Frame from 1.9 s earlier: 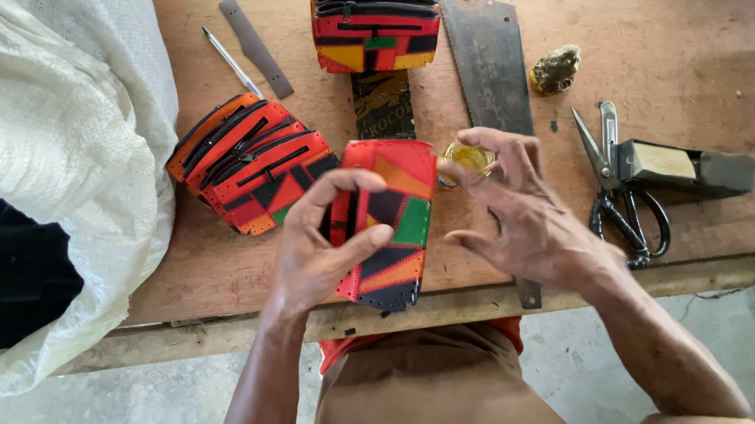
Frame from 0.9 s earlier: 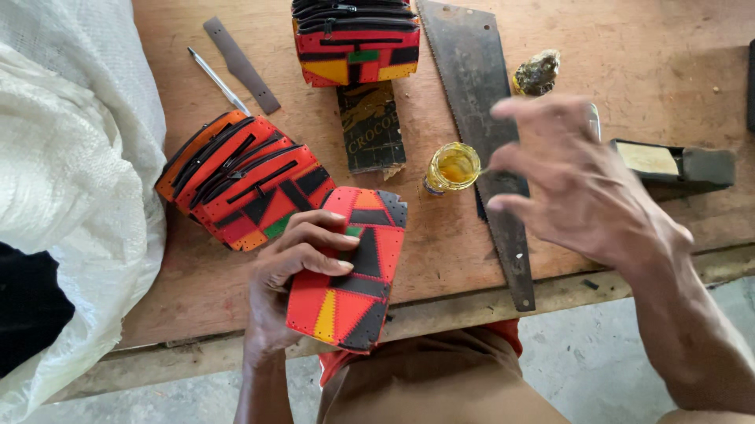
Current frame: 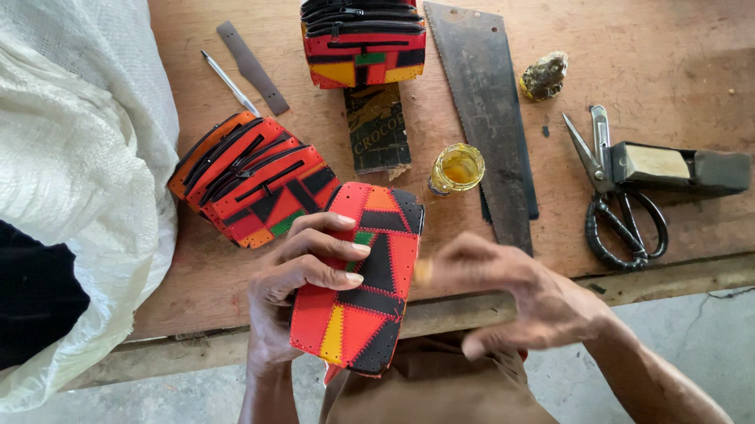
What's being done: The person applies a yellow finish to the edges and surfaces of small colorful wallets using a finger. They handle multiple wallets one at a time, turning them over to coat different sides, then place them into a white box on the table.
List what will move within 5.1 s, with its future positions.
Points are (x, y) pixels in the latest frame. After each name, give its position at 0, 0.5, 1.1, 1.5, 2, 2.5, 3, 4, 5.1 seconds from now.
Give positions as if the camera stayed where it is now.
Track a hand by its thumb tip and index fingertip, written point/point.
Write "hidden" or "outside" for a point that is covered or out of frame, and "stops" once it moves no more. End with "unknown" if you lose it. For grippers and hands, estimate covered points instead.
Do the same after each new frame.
patchwork wallet with green patch and orange stripes: (359, 277) (357, 264) (353, 241) (350, 231) (346, 229) (351, 277) (308, 217) (362, 212) (365, 214)
left hand: (369, 317)/(358, 282) (365, 313)/(355, 271) (369, 271)/(356, 244) (369, 261)/(351, 234) (365, 258)/(348, 233) (349, 302)/(339, 274) (298, 239)/(303, 214) (363, 239)/(368, 207) (367, 234)/(375, 208)
right hand: (469, 357)/(425, 272) (441, 322)/(420, 211) (431, 310)/(407, 242) (435, 302)/(403, 272) (436, 301)/(408, 273) (439, 272)/(435, 195) (471, 218)/(452, 177) (464, 312)/(443, 211) (433, 250)/(417, 211)

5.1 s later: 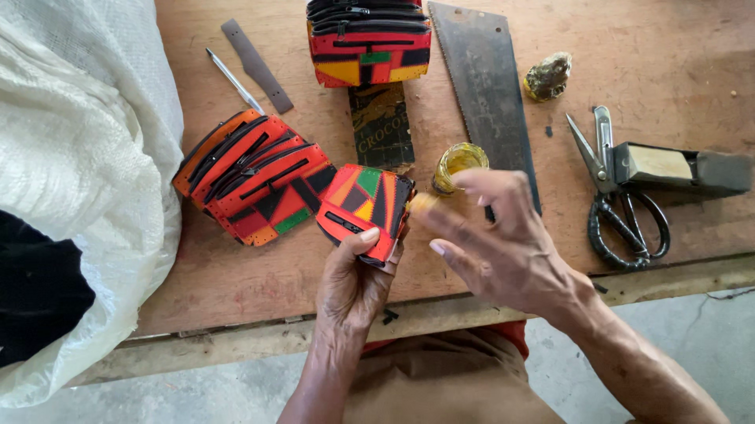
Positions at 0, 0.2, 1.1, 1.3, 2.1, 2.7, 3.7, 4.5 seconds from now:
patchwork wallet with green patch and orange stripes: (366, 213) (366, 214) (360, 218) (357, 216) (368, 203) (367, 201) (344, 200) (343, 202)
left hand: (368, 233)/(376, 207) (370, 236)/(373, 206) (363, 241)/(365, 212) (361, 233)/(364, 214) (375, 219)/(377, 200) (374, 218)/(372, 198) (381, 232)/(362, 208) (378, 234)/(352, 199)
right hand: (433, 250)/(418, 210) (440, 236)/(439, 172) (478, 219)/(451, 178) (481, 207)/(461, 169) (440, 294)/(412, 232) (450, 247)/(428, 214) (464, 243)/(444, 202) (465, 240)/(430, 205)

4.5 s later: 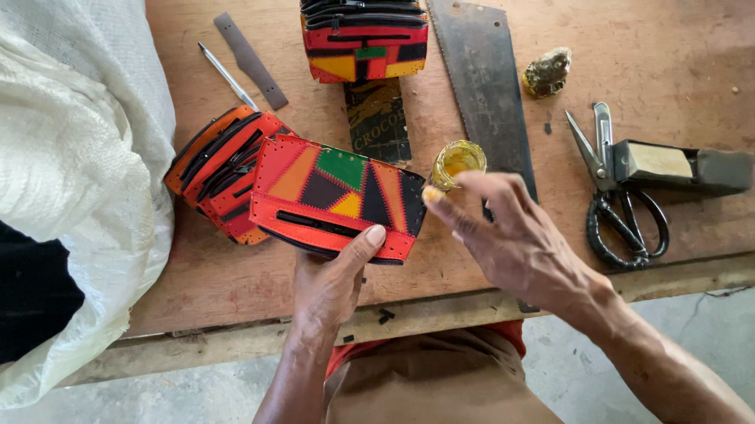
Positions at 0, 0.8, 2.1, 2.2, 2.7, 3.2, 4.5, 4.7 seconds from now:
patchwork wallet with green patch and orange stripes: (339, 199) (330, 195) (317, 236) (306, 242) (294, 252) (298, 248) (287, 225) (286, 224)
left hand: (375, 232)/(349, 196) (372, 224)/(349, 192) (319, 220)/(334, 197) (285, 222)/(322, 205) (304, 208)/(313, 219) (305, 195)/(313, 219) (263, 185)/(286, 199) (234, 201)/(277, 202)
right hand: (464, 238)/(428, 202) (457, 245)/(422, 223) (484, 212)/(473, 169) (480, 205)/(479, 167) (424, 333)/(401, 252) (421, 334)/(393, 262) (404, 301)/(381, 261) (384, 331)/(381, 254)

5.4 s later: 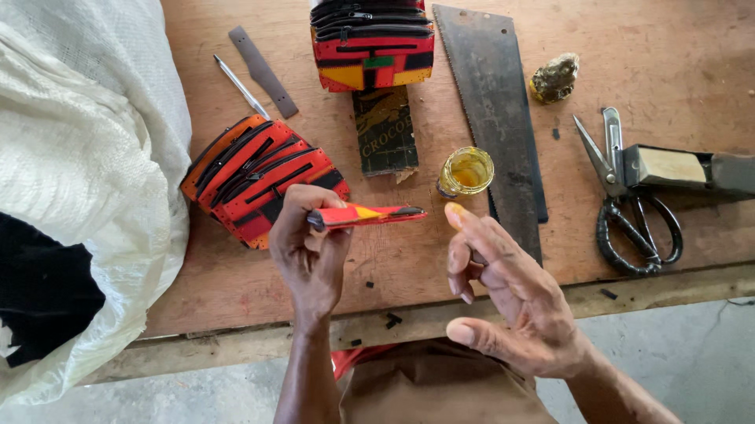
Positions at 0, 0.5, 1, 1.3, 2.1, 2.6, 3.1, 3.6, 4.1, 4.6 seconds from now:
patchwork wallet with green patch and orange stripes: (366, 216) (356, 217) (384, 177) (392, 100) (394, 70) (389, 74) stops
patchwork wallet with dark red band: (269, 198) (269, 198) (269, 198) (269, 198) (269, 198) (269, 198) (269, 198) (269, 198) (269, 198) (332, 251)
left hand: (343, 218)/(335, 213) (359, 233)/(335, 216) (364, 187)/(343, 172) (370, 84)/(379, 65) (396, 38)/(400, 25) (357, 42)/(366, 20) (382, 106)/(374, 69) (273, 90)/(242, 64) (260, 172)/(238, 157) (368, 241)/(348, 212)
right hand: (450, 331)/(455, 212) (427, 337)/(440, 200) (525, 298)/(475, 244) (418, 283)/(410, 248) (422, 265)/(414, 238) (422, 258)/(417, 230) (424, 250)/(420, 226) (423, 253)/(420, 230) (418, 260)/(415, 234) (414, 262)/(422, 212)

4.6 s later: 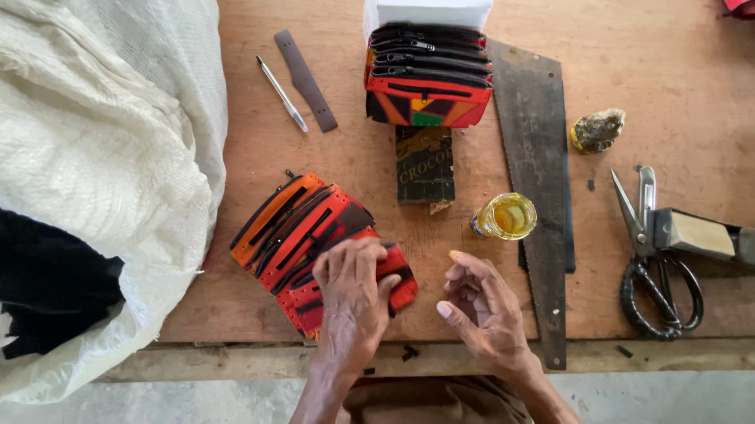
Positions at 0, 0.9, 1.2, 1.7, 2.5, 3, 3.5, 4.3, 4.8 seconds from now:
patchwork wallet with dark red band: (360, 289) (417, 285) (405, 276) (391, 292) (425, 282) (379, 292) (397, 300) (448, 277) (459, 282)
patchwork wallet with cream corner: hidden (421, 270) (421, 270) (421, 270) (421, 270) (421, 270) (426, 264) (347, 277) (347, 277)
left hand: (396, 279)/(381, 249) (432, 294)/(416, 253) (413, 282)/(402, 257) (384, 295)/(383, 268) (432, 279)/(425, 245) (384, 290)/(372, 272) (401, 294)/(378, 267) (437, 275)/(452, 237) (458, 278)/(467, 237)
right hand: (441, 307)/(455, 256) (532, 283)/(537, 228) (523, 266)/(513, 221) (530, 264)/(504, 220) (555, 268)/(552, 222) (546, 264)/(541, 217) (545, 264)/(539, 218) (619, 298)/(672, 230) (504, 353)/(501, 264)

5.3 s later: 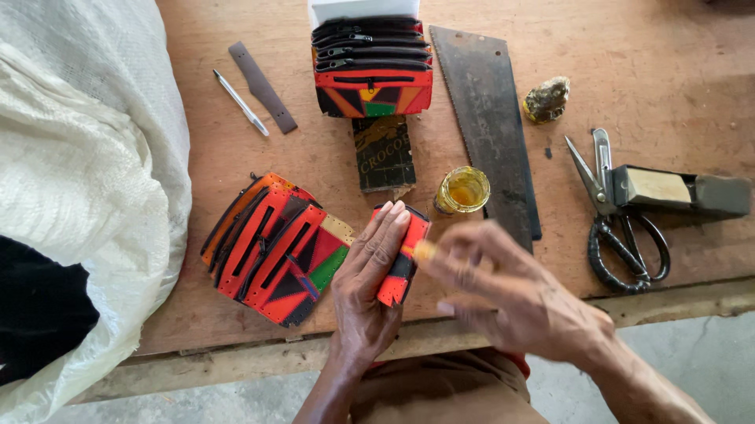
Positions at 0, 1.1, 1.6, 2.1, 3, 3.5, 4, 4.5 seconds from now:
patchwork wallet with dark red band: (399, 254) (385, 243) (386, 255) (387, 244) (389, 235) (387, 232) (392, 246) (377, 239)
left hand: (405, 254)/(404, 211) (380, 249)/(379, 205) (392, 254)/(383, 213) (386, 248)/(384, 201) (379, 246)/(381, 194) (383, 241)/(378, 193) (400, 253)/(402, 203) (402, 254)/(417, 209)
right hand: (443, 310)/(422, 248) (465, 280)/(456, 233) (475, 236)/(443, 198) (531, 202)/(561, 132) (430, 298)/(418, 235) (438, 299)/(392, 283) (454, 267)/(436, 220) (463, 277)/(445, 231)

